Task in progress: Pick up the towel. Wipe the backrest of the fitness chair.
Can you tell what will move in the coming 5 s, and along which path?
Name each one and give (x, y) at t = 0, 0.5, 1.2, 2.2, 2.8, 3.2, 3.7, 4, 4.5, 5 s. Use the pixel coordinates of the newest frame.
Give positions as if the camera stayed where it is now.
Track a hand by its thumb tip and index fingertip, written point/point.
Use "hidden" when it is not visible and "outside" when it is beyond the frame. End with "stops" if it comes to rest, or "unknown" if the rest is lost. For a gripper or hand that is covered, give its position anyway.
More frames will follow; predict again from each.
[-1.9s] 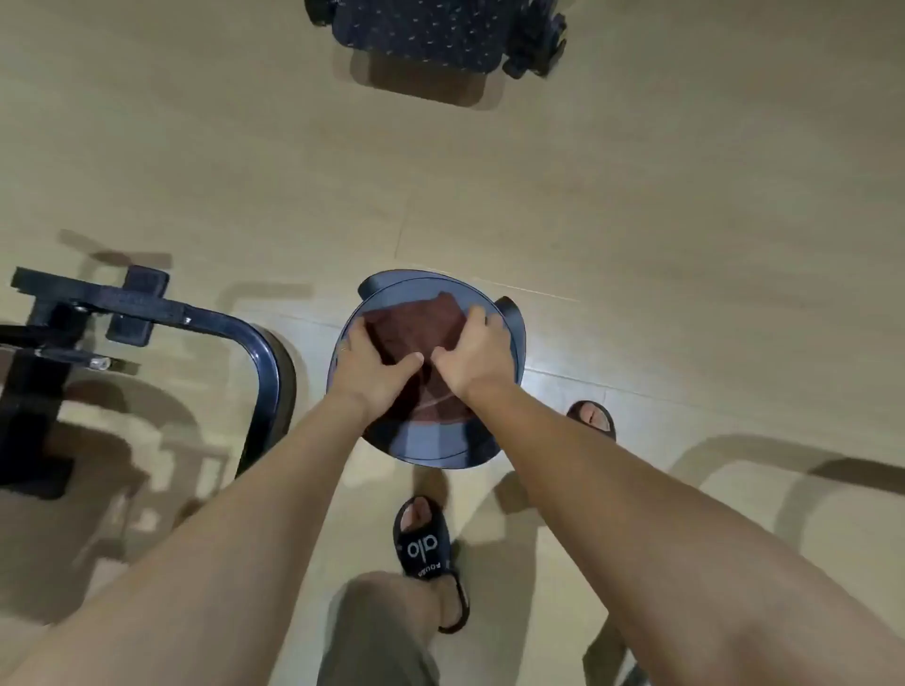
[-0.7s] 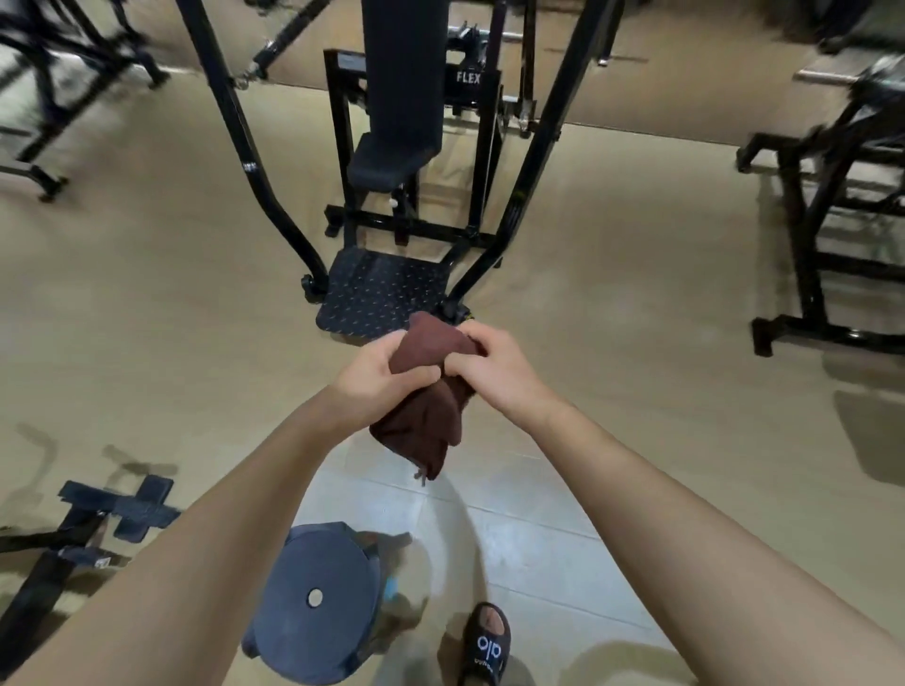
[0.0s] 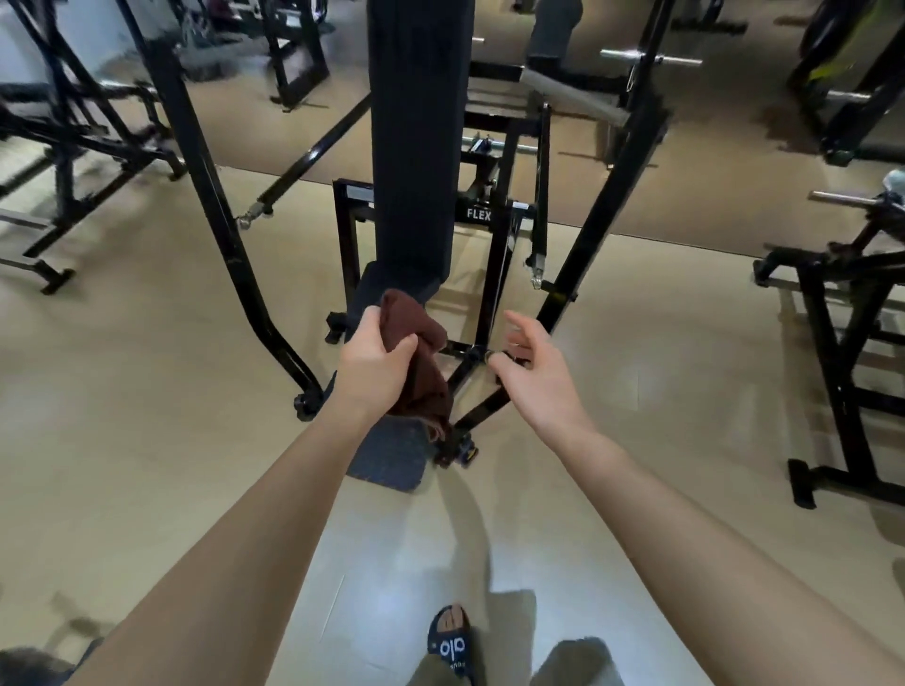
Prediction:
brown towel: (419, 365) (448, 171) (422, 37) outside outside outside outside outside outside outside
left hand: (409, 329)/(402, 314) (437, 139)/(420, 136) (416, 15)/(398, 18) outside outside outside outside outside outside outside
right hand: (491, 352)/(503, 308) (501, 140)/(510, 111) (458, 4)/outside outside outside outside outside outside stops

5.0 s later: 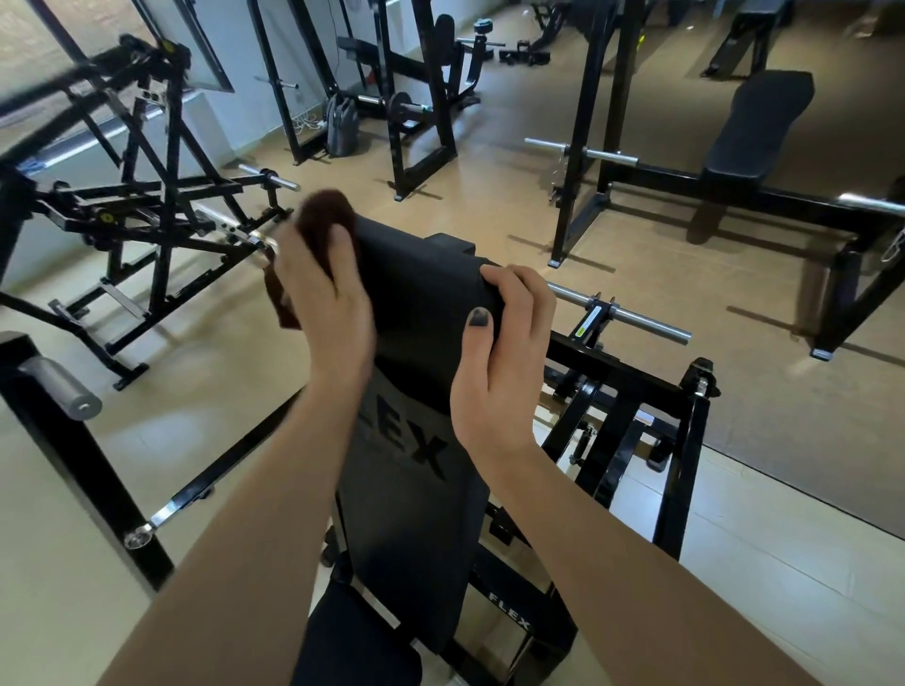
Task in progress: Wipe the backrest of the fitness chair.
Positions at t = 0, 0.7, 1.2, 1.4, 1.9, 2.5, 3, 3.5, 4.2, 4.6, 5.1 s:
brown towel: (311, 252) (459, 351) (413, 360) (277, 262) (182, 324) (298, 348) (343, 395) (385, 477) (390, 375) (462, 451) (461, 447)
left hand: (332, 233)/(307, 214) (525, 357)/(503, 342) (465, 368)/(450, 346) (292, 246)/(267, 246) (144, 315)/(113, 319) (308, 337)/(310, 335) (368, 381)/(363, 381) (405, 485)/(389, 426) (328, 355)/(317, 325) (329, 345)/(313, 325) (328, 346)/(314, 326)
right hand: (482, 310)/(483, 274) (532, 313)/(492, 276) (488, 326)/(499, 272) (478, 328)/(506, 275) (439, 362)/(441, 306) (395, 374)/(384, 327) (393, 381)/(380, 346) (387, 464)/(368, 416) (377, 425)/(366, 385) (459, 479)/(436, 450) (462, 466)/(438, 457)

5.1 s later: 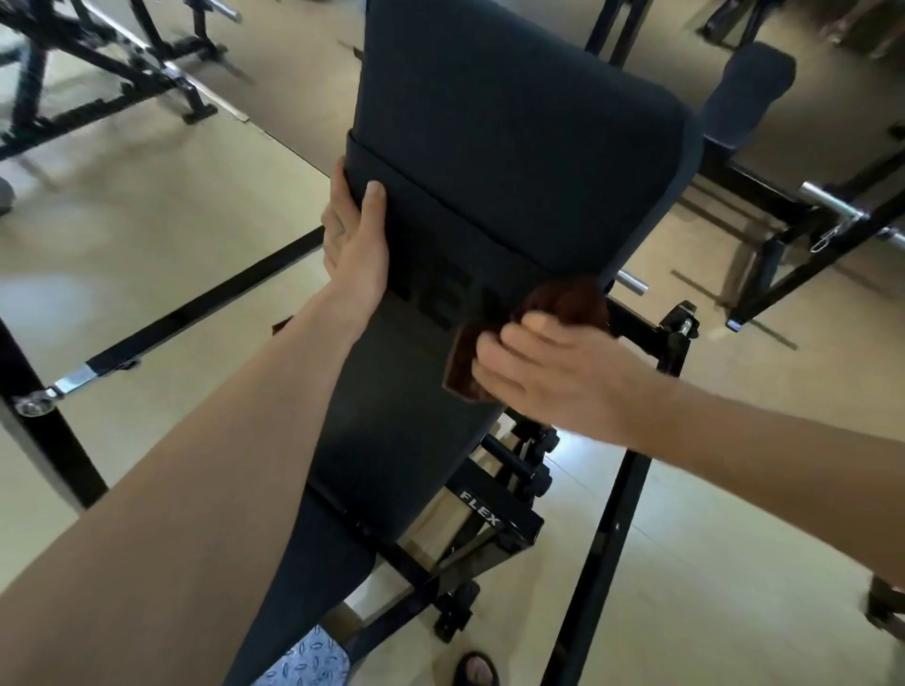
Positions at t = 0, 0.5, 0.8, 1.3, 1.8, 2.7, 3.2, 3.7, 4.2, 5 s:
brown towel: (526, 334) (543, 221) (501, 346) (491, 362) (463, 371) (393, 401) (378, 401) (385, 366) (381, 404) (374, 461)
left hand: (369, 186)/(341, 160) (364, 184)/(337, 157) (371, 187)/(346, 159) (336, 273)/(353, 261) (326, 313)/(342, 296) (320, 355)/(339, 345) (323, 366)/(344, 357) (315, 367)/(343, 360) (322, 374)/(338, 356) (323, 420)/(318, 387)
right hand: (524, 354)/(494, 342) (523, 238)/(506, 233) (491, 376)/(473, 359) (483, 391)/(472, 377) (463, 395)/(451, 383) (383, 423)/(375, 409) (365, 427)/(352, 406) (368, 388)/(363, 376) (375, 426)/(355, 399) (366, 464)/(361, 443)

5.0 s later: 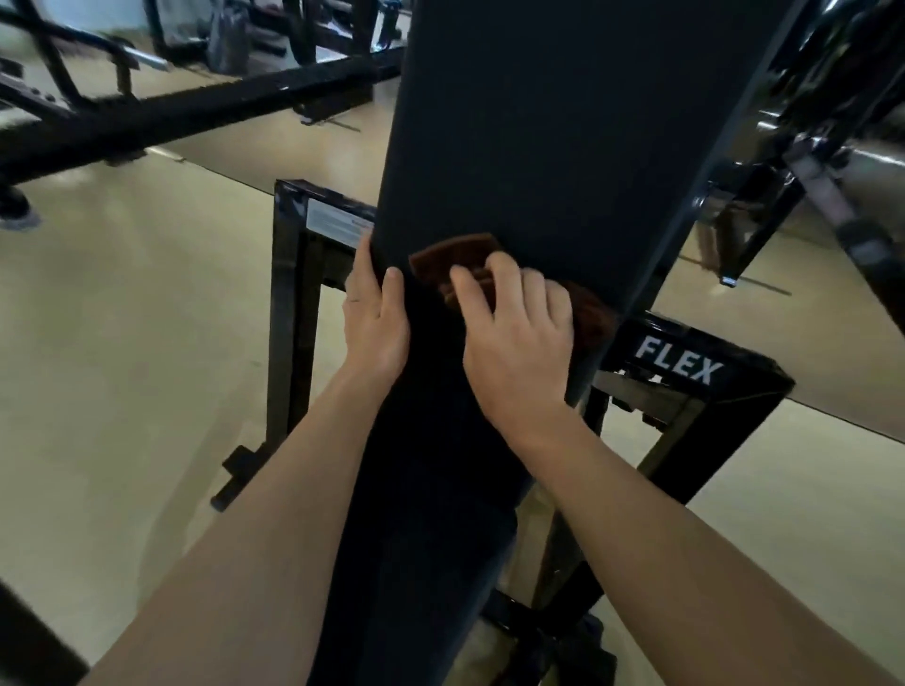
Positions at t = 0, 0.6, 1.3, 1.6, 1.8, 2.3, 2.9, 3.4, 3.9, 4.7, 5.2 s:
brown towel: (509, 287) (524, 335) (733, 67) (584, 298) (616, 158) (497, 85) (436, 146) (431, 168) (419, 206) (456, 375) (488, 401)
left hand: (394, 261)/(372, 226) (413, 271)/(361, 244) (414, 271)/(356, 245) (414, 272)/(357, 246) (415, 271)/(358, 246) (374, 265)/(371, 236) (335, 281)/(390, 288) (325, 308)/(377, 325) (321, 305)/(370, 324) (328, 317)/(368, 341) (361, 321)/(370, 328)
right hand: (499, 288)/(475, 266) (508, 344)/(491, 315) (700, 81)/(731, 8) (569, 310)/(576, 272) (592, 169)/(592, 123) (472, 111)/(465, 65) (399, 176)/(391, 148) (416, 205)/(398, 167) (409, 249)/(385, 216) (440, 399)/(415, 379) (467, 444)/(451, 441)

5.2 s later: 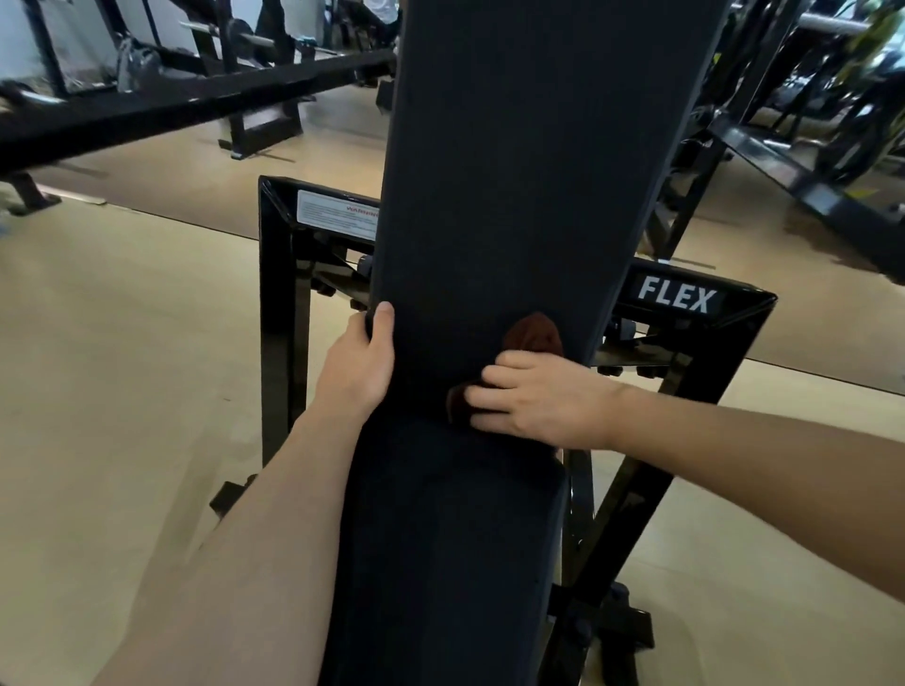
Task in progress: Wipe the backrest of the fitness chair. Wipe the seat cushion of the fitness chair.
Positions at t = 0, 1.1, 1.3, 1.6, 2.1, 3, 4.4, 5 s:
brown towel: (512, 361) (491, 345) (431, 324) (541, 361) (484, 352) (553, 323) (563, 228) hidden
left hand: (377, 298)/(378, 313) (384, 299)/(378, 320) (356, 296)/(371, 313) (372, 298)/(377, 316) (381, 302)/(376, 321) (388, 304)/(371, 321) (526, 63)/(442, 121) unknown
right hand: (500, 404)/(479, 409) (474, 400)/(448, 402) (408, 389)/(385, 393) (529, 413)/(509, 420) (470, 410)/(453, 410) (547, 347)/(524, 312) (540, 190)/(492, 176) unknown

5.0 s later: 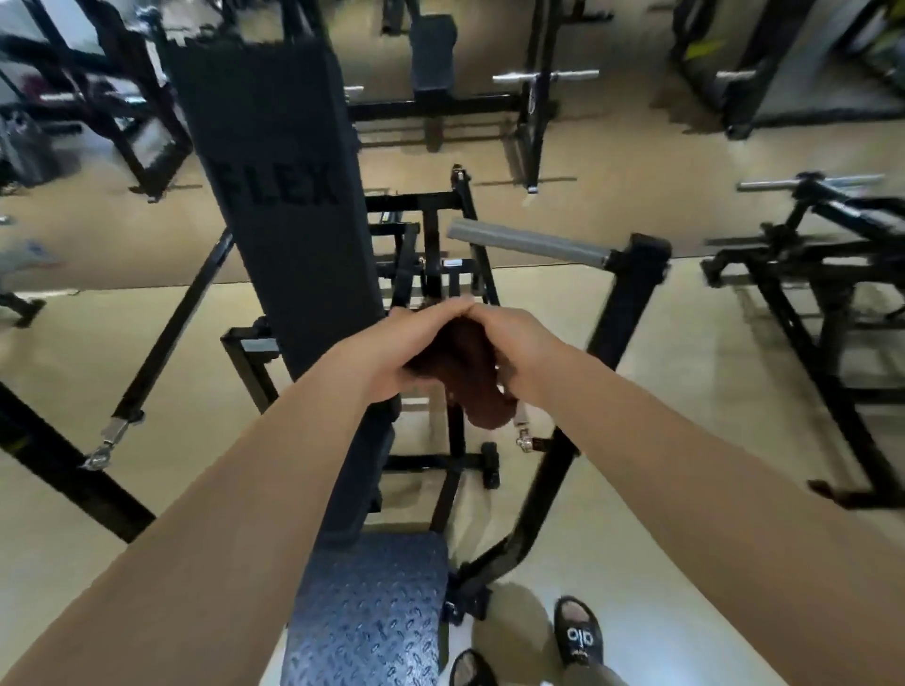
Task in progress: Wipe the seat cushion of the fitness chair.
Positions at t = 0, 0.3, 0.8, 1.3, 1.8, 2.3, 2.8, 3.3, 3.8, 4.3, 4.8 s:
brown towel: (464, 368) (722, 385) outside outside outside outside outside outside outside outside outside
left hand: (482, 298)/(462, 324) (737, 363)/(724, 361) outside outside outside outside outside outside outside stops
right hand: (457, 308)/(452, 321) (748, 341)/(723, 347) outside outside outside outside outside outside outside outside outside

